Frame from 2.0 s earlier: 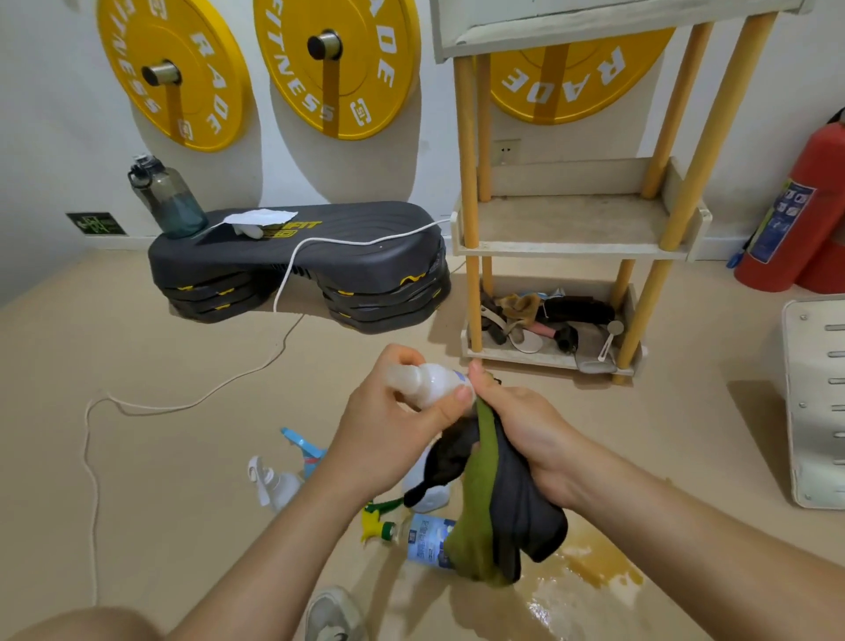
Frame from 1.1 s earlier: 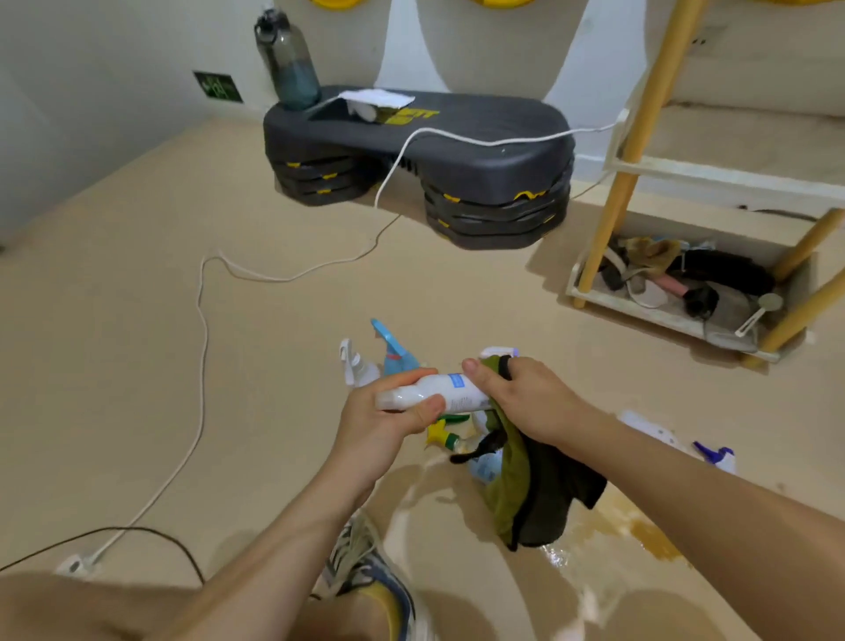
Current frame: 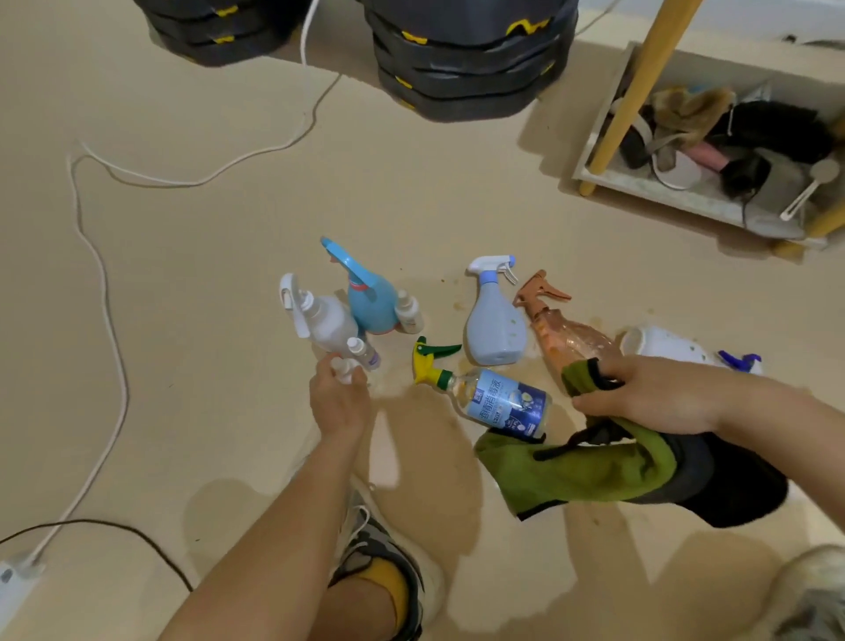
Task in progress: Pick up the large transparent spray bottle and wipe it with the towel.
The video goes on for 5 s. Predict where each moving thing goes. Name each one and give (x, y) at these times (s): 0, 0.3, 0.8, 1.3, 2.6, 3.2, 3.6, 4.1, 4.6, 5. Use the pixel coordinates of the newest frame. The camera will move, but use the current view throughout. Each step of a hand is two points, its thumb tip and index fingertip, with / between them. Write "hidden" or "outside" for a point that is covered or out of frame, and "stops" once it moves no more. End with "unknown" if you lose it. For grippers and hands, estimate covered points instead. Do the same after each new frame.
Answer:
green and gray towel: (634, 463) (692, 448) (641, 436) (704, 454) hidden outside outside hidden hidden hidden
large transparent spray bottle with yellow-green trigger: (494, 399) (494, 399) (503, 400) (561, 382) hidden hidden hidden hidden hidden hidden
left hand: (357, 370)/(340, 358) (366, 396)/(351, 394) (492, 370)/(480, 386) (556, 378)/(524, 346) outside unknown
right hand: (567, 400)/(589, 408) (632, 379)/(650, 384) (685, 426)/(644, 415) (741, 399)/(696, 389) unknown

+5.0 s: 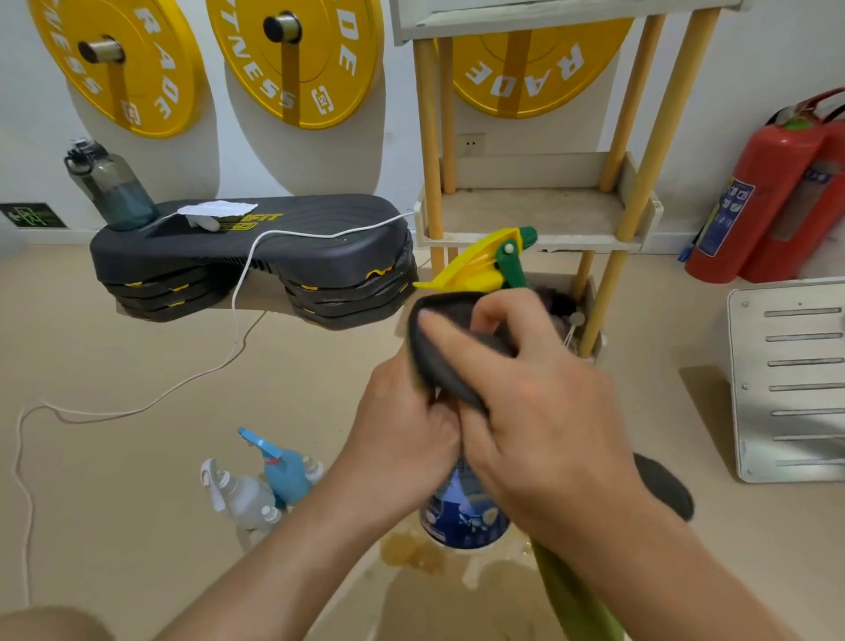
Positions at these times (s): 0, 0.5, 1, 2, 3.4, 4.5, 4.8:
green and gray towel: (462, 350) (496, 355) (536, 460) (454, 468) (507, 477) (512, 474) (513, 470)
large transparent spray bottle with yellow-green trigger: (462, 443) (460, 454) (449, 458) (380, 378) (504, 326) (476, 354) (456, 336)
left hand: (458, 379)/(493, 320) (477, 361)/(499, 306) (476, 367)/(497, 327) (347, 281)/(359, 292) (446, 299)/(432, 349) (523, 419)/(470, 295) (515, 354)/(458, 281)
right hand: (459, 382)/(430, 296) (494, 361)/(459, 279) (492, 364)/(460, 281) (403, 478)/(408, 374) (551, 330)/(469, 337) (533, 303)/(500, 279) (522, 321)/(514, 268)

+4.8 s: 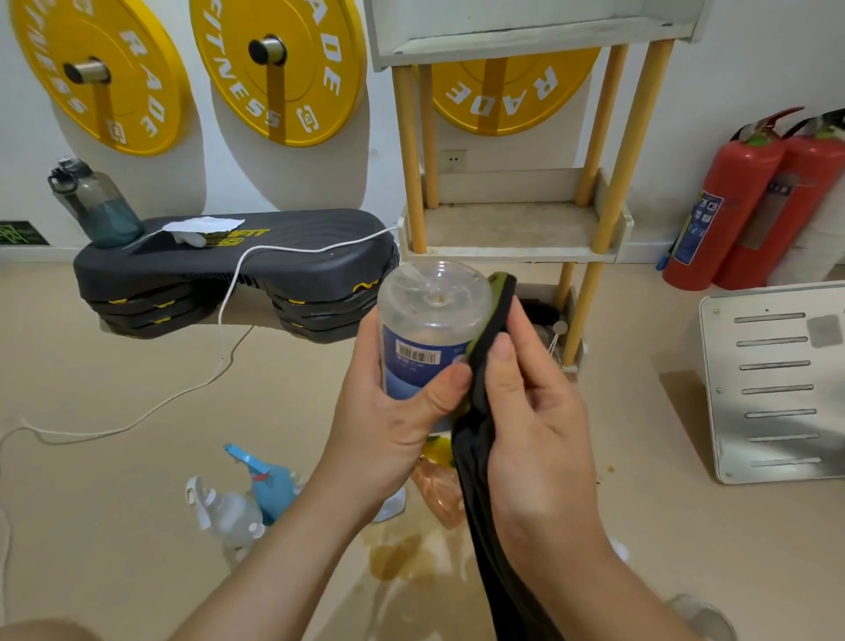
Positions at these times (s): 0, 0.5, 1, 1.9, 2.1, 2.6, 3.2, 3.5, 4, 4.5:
green and gray towel: (483, 476) (520, 445) (535, 480) (510, 473) (525, 490) (545, 486) (526, 488) (504, 495) (497, 506) (491, 506)
large transparent spray bottle with yellow-green trigger: (429, 350) (450, 379) (458, 392) (451, 393) (449, 396) (433, 368) (449, 382) (458, 395) (446, 415) (458, 381)
left hand: (484, 366)/(431, 298) (510, 440)/(464, 314) (503, 464)/(470, 335) (492, 473)/(468, 327) (492, 470)/(469, 328) (476, 440)/(450, 317) (493, 437)/(464, 327) (516, 454)/(479, 343) (481, 447)/(460, 392) (508, 401)/(468, 330)
right hand: (488, 335)/(482, 285) (489, 338)/(464, 301) (491, 308)/(472, 319) (497, 380)/(470, 320) (497, 387)/(480, 326) (487, 356)/(457, 347) (474, 343)/(476, 314) (488, 307)/(447, 299) (454, 318)/(425, 340) (526, 328)/(461, 332)

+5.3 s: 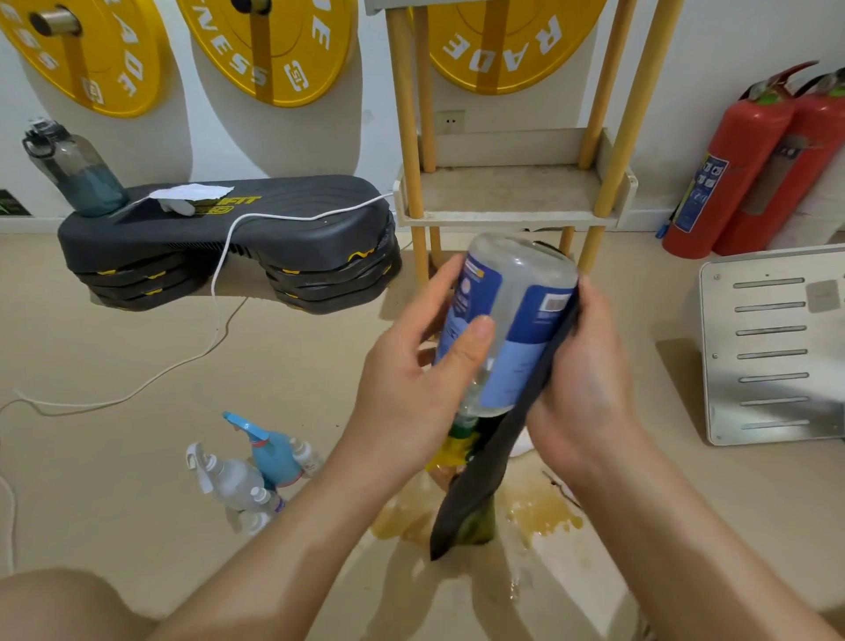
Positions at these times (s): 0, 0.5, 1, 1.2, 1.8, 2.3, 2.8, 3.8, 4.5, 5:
green and gray towel: (495, 449) (479, 458) (461, 483) (462, 475) (475, 468) (447, 345) (514, 497) (511, 462) (410, 299) (454, 445)
large transparent spray bottle with yellow-green trigger: (502, 344) (453, 346) (436, 341) (467, 348) (452, 335) (506, 381) (492, 355) (401, 327) (420, 370) (424, 362)
left hand: (499, 323)/(466, 259) (482, 316)/(454, 266) (488, 326)/(433, 258) (446, 311)/(444, 254) (491, 328)/(429, 241) (426, 301)/(428, 270) (540, 421)/(498, 302) (370, 320)/(270, 244) (445, 353)/(420, 287) (465, 379)/(423, 283)
right hand: (565, 277)/(505, 265) (503, 289)/(511, 247) (480, 306)/(508, 251) (480, 307)/(496, 265) (473, 314)/(480, 267) (536, 322)/(472, 306) (465, 318)/(484, 283) (494, 311)/(510, 329) (400, 335)/(372, 314) (421, 297)/(417, 347)

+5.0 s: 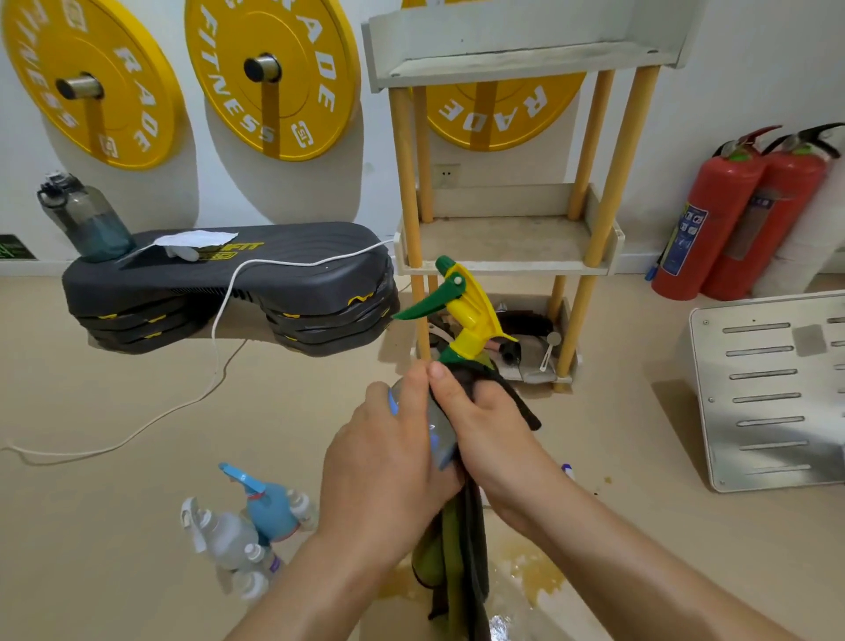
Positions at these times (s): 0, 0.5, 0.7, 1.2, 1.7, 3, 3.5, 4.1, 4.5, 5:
green and gray towel: (459, 509) (464, 334) (503, 442) (521, 398) (527, 422) (538, 443) (510, 434) (531, 387) (470, 357) (496, 373)
large transparent spray bottle with yellow-green trigger: (429, 423) (476, 436) (458, 395) (446, 399) (455, 432) (442, 458) (441, 453) (435, 412) (414, 421) (450, 444)
left hand: (468, 439)/(428, 347) (510, 440)/(447, 344) (505, 428)/(444, 335) (456, 462)/(451, 369) (473, 478)/(472, 386) (412, 540)/(463, 440) (449, 507)/(472, 404) (459, 461)/(449, 352) (449, 425)/(427, 364) (496, 460)/(468, 368)
right hand: (425, 360)/(421, 407) (461, 297)/(444, 323) (493, 311)/(474, 343) (467, 330)/(453, 302) (502, 300)/(493, 318) (484, 333)/(517, 379) (532, 299)/(468, 319) (581, 255)/(536, 276) (479, 367)/(456, 270) (500, 305)/(491, 291)

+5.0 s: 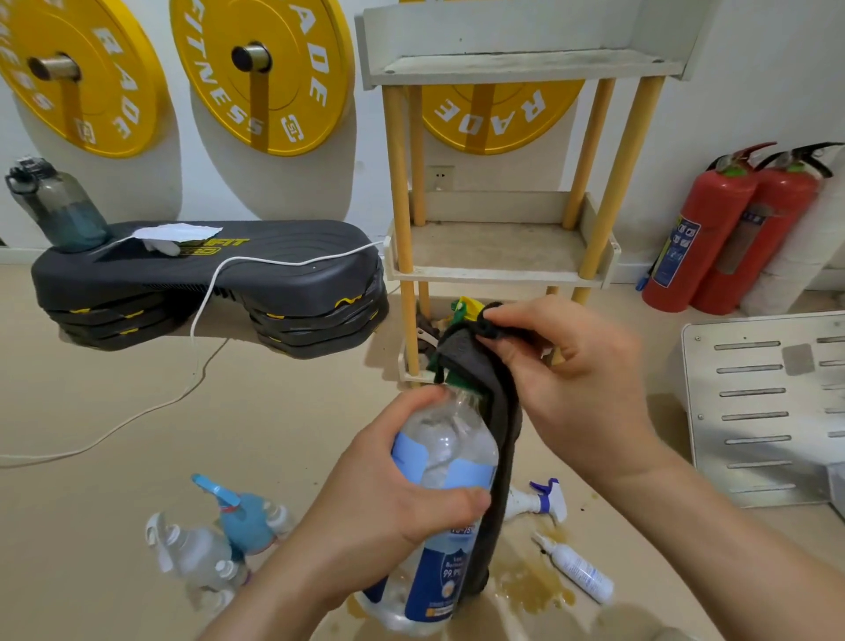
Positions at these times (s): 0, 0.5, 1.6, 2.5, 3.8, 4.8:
green and gray towel: (488, 403) (436, 341) (436, 424) (459, 448) (406, 447) (418, 420)
large transparent spray bottle with yellow-green trigger: (436, 482) (445, 448) (409, 431) (534, 406) (412, 426) (377, 372)
left hand: (486, 502)/(458, 397) (454, 404)/(437, 377) (422, 387)/(396, 353) (444, 450)/(444, 468) (399, 373)/(421, 352) (421, 393)/(417, 358)
right hand: (495, 329)/(486, 313) (452, 355)/(444, 336) (459, 382)/(459, 355) (559, 453)/(491, 397) (395, 478)/(401, 367) (396, 477)/(406, 324)

